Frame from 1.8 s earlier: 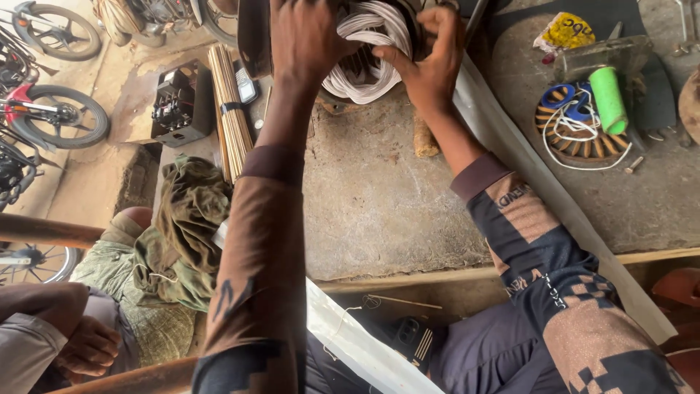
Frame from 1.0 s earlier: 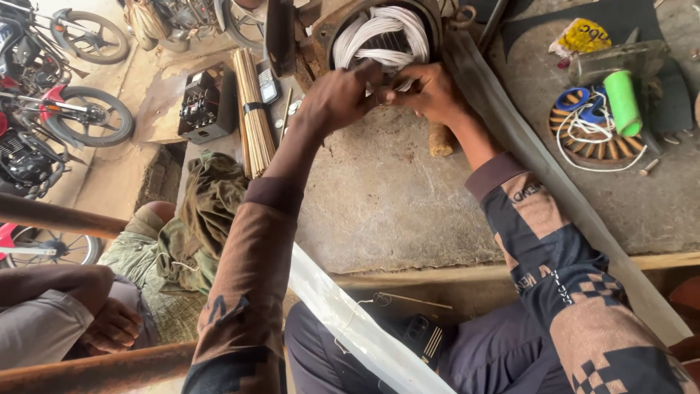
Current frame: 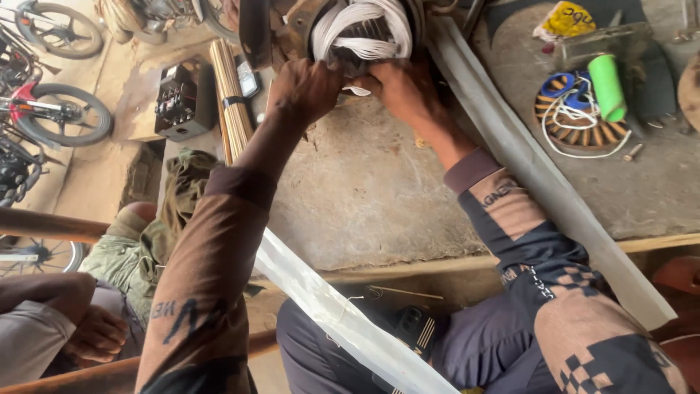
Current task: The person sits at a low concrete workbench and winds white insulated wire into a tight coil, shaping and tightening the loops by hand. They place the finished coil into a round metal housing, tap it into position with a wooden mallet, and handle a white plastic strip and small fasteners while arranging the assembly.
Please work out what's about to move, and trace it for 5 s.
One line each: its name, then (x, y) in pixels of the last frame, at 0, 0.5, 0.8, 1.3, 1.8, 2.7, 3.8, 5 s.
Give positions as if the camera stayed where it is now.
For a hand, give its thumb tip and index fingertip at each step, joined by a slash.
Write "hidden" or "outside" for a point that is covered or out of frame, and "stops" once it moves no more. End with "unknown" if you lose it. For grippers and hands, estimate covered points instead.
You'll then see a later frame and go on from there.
left hand: (345, 75)/(328, 75) (343, 79)/(324, 85) (328, 63)/(304, 24) (355, 73)/(303, 17) (362, 69)/(328, 32) (368, 66)/(292, 32) (382, 110)/(369, 68) (363, 70)/(356, 74)
right hand: (355, 82)/(374, 82) (361, 80)/(367, 79) (359, 84)/(357, 54) (360, 109)/(379, 64) (348, 142)/(357, 67) (381, 73)/(374, 63) (366, 94)/(367, 74) (381, 82)/(381, 74)

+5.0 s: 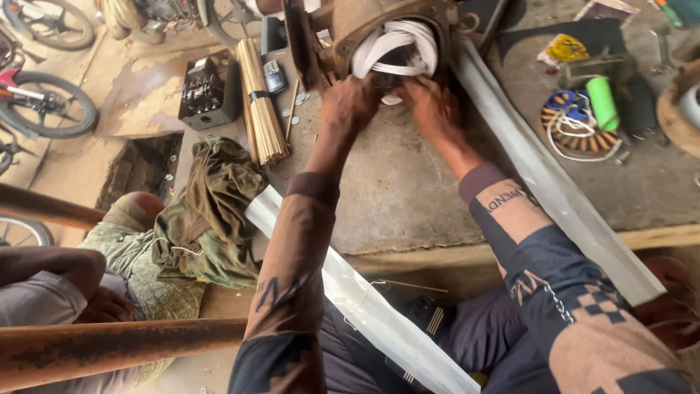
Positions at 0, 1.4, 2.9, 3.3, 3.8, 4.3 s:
left hand: (384, 76)/(376, 80) (375, 98)/(330, 48) unknown

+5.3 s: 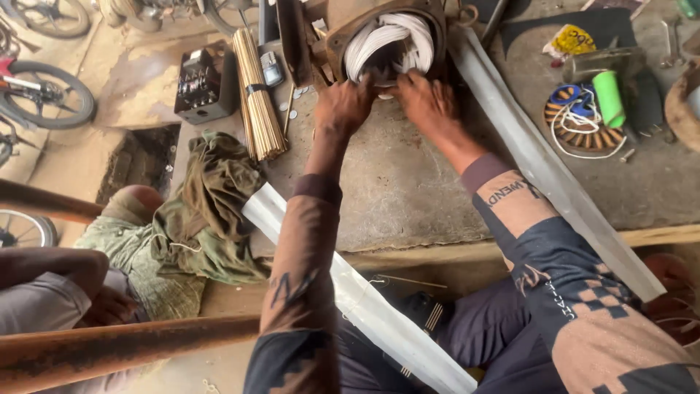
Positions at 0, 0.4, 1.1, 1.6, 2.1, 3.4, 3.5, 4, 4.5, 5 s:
mallet with green handle: (605, 81) (605, 81) (605, 81) (605, 81) (605, 81) (547, 52) (462, 58) (439, 69) (432, 86) (442, 91)
left hand: (383, 82)/(371, 78) (379, 74)/(323, 7) (365, 87)/(317, 25) (372, 64)/(315, 24) (365, 65)/(312, 25) (397, 70)/(366, 28) (395, 70)/(362, 23) (392, 70)/(358, 26) (374, 71)/(349, 25) (362, 74)/(338, 14)
right hand: (391, 87)/(396, 78) (384, 52)/(377, 39) (376, 45)/(384, 20) unknown

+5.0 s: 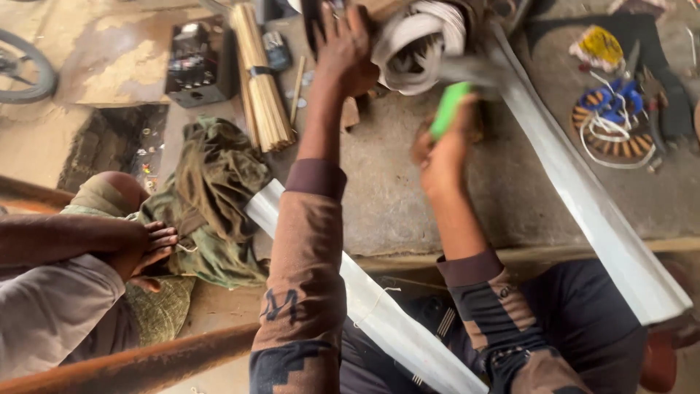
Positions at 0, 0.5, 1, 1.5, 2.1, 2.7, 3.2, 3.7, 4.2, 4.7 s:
mallet with green handle: (459, 88) (459, 84) (453, 97) (466, 98) (422, 84) (440, 159) (503, 87) (400, 94) (444, 91) (408, 73)
left hand: (372, 63)/outside (350, 64)/outside (349, 68)/(342, 12) (352, 70)/(335, 3) (367, 63)/(354, 3) (384, 63)/(371, 18) unknown
right hand: (479, 101)/(438, 118) (462, 104)/(423, 111) (456, 105)/(419, 114) (454, 106)/(419, 114) (412, 98)/(429, 113) (459, 167)/(459, 143) (473, 104)/(444, 119) (417, 91)/(382, 118) (431, 77)/(395, 106) (406, 71)/(379, 101)

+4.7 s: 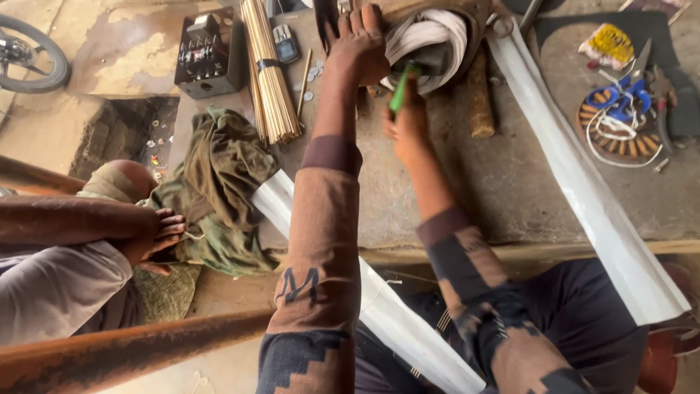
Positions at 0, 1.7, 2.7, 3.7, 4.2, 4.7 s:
mallet with green handle: (416, 68) (463, 91) outside (692, 131) stops
white plastic strip: (374, 301) (374, 301) (374, 301) (490, 261) (603, 160) (630, 193)
phone in black BMW case: (432, 315) (432, 315) (432, 315) (432, 315) (438, 301) (418, 337)
left hand: (377, 55)/outside (371, 52)/(372, 15) (367, 59)/outside (366, 355)/(351, 338) (446, 338)/(437, 306) (421, 358)/(410, 337)
right hand: (414, 66)/(385, 96) (450, 107)/(459, 109) (699, 117)/outside (510, 245)/(529, 216) (548, 216)/(582, 193) unknown

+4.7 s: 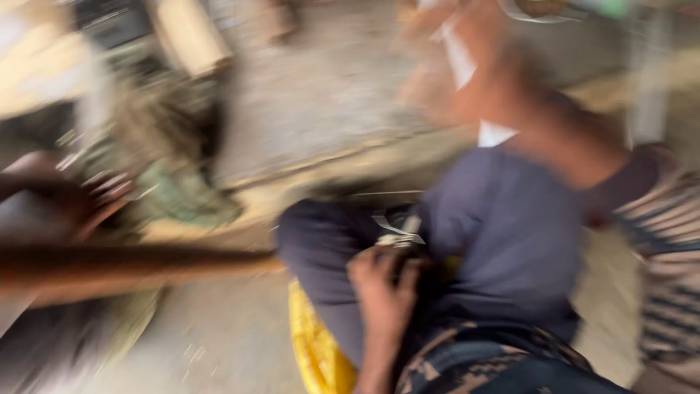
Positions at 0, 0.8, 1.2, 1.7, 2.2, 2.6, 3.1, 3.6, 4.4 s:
white plastic strip: (556, 20) (602, 61) stops
long white plastic strip: (517, 48) (517, 48) (517, 48) (466, 3) outside stops
phone in black BMW case: (402, 246) (513, 303) (536, 280) (536, 280) (536, 280) (536, 280) (536, 280) hidden hidden
left hand: (410, 268)/(396, 252) (499, 324)/(512, 298) (433, 271)/(431, 249) (428, 254)/(425, 237) (420, 251)/(418, 235) (434, 252)/(430, 234) (434, 246)/(430, 227) (432, 229)/(431, 215) (410, 227)/(406, 221)

